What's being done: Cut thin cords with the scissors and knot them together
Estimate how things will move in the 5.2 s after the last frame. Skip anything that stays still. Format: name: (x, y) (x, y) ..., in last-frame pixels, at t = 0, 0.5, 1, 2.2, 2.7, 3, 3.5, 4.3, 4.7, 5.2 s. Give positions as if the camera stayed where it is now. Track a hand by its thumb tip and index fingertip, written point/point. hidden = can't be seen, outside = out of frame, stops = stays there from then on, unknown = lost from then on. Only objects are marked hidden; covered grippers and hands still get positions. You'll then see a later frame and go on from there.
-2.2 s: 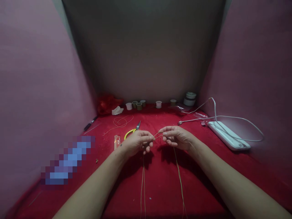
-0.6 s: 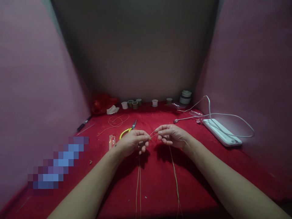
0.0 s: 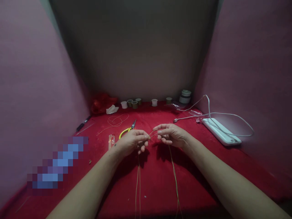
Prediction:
thin tan cord: (153, 136) (153, 136) (153, 136) (152, 137) (152, 137) (152, 140) (194, 128) (178, 138) stops
thin tan cord: (151, 132) (152, 132) (152, 133) (151, 134) (151, 134) (151, 135) (152, 141) (153, 130) (160, 120) (154, 116)
left hand: (149, 137)/(149, 139) (150, 137)/(149, 140) (149, 137)/(149, 140) (150, 138)/(148, 141) (149, 136)/(148, 139) (149, 136)/(148, 139) (149, 138)/(146, 141) (150, 128)/(149, 130) (160, 121)/(160, 125) (143, 112)/(144, 111)
right hand: (158, 134)/(155, 130) (158, 134)/(155, 130) (158, 134)/(155, 130) (157, 135)/(154, 134) (157, 136)/(155, 136) (155, 140)/(155, 140) (197, 118)/(195, 122) (171, 130)/(167, 122) (160, 134)/(154, 128) (164, 168)/(164, 169)

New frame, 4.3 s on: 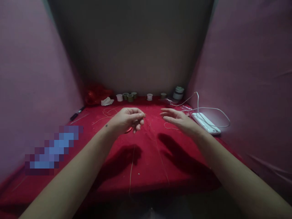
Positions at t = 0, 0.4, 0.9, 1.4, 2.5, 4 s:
white cord spool: (150, 97) (150, 97) (150, 97) (150, 97) (147, 96) (148, 78)
thin tan cord: (147, 118) (153, 104) (148, 103) (141, 126) (137, 125) hidden
left hand: (145, 116)/(144, 118) (153, 107)/(154, 110) (139, 100)/(140, 99) (135, 125)/(137, 127) (142, 133)/(139, 138) unknown
right hand: (163, 119)/(160, 113) (153, 118)/(149, 115) (156, 149)/(155, 150) (161, 114)/(158, 114) (146, 92)/(144, 92) (148, 76)/(147, 73)

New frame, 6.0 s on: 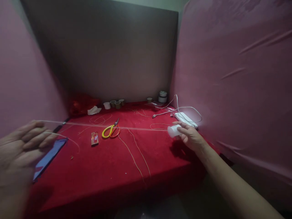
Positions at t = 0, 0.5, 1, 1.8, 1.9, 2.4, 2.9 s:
white cord spool: (174, 131) (182, 136) stops
thin tan cord: (130, 131) (130, 131) (130, 131) (133, 145) (135, 145) (135, 143) (135, 141)
thin white cord: (107, 127) (112, 161) (123, 159) (137, 159) (139, 156) (139, 157) (131, 162)
right hand: (178, 127)/(175, 123) (179, 133)/(177, 128) (152, 197)/(149, 193) (141, 189)/(141, 195) (143, 192)/(144, 199) (151, 192)/(154, 198) (160, 188)/(155, 193)

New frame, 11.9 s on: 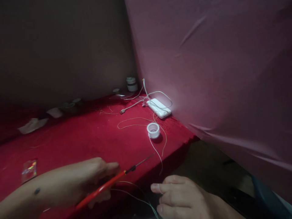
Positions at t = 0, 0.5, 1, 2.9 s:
white cord spool: (153, 130) (153, 130) (153, 130) (98, 86)
yellow and red scissors: hidden (43, 155) (49, 153) (29, 160)
thin tan cord: (130, 183) (102, 196) (60, 215) hidden
thin white cord: (137, 198) (108, 206) (69, 217) hidden

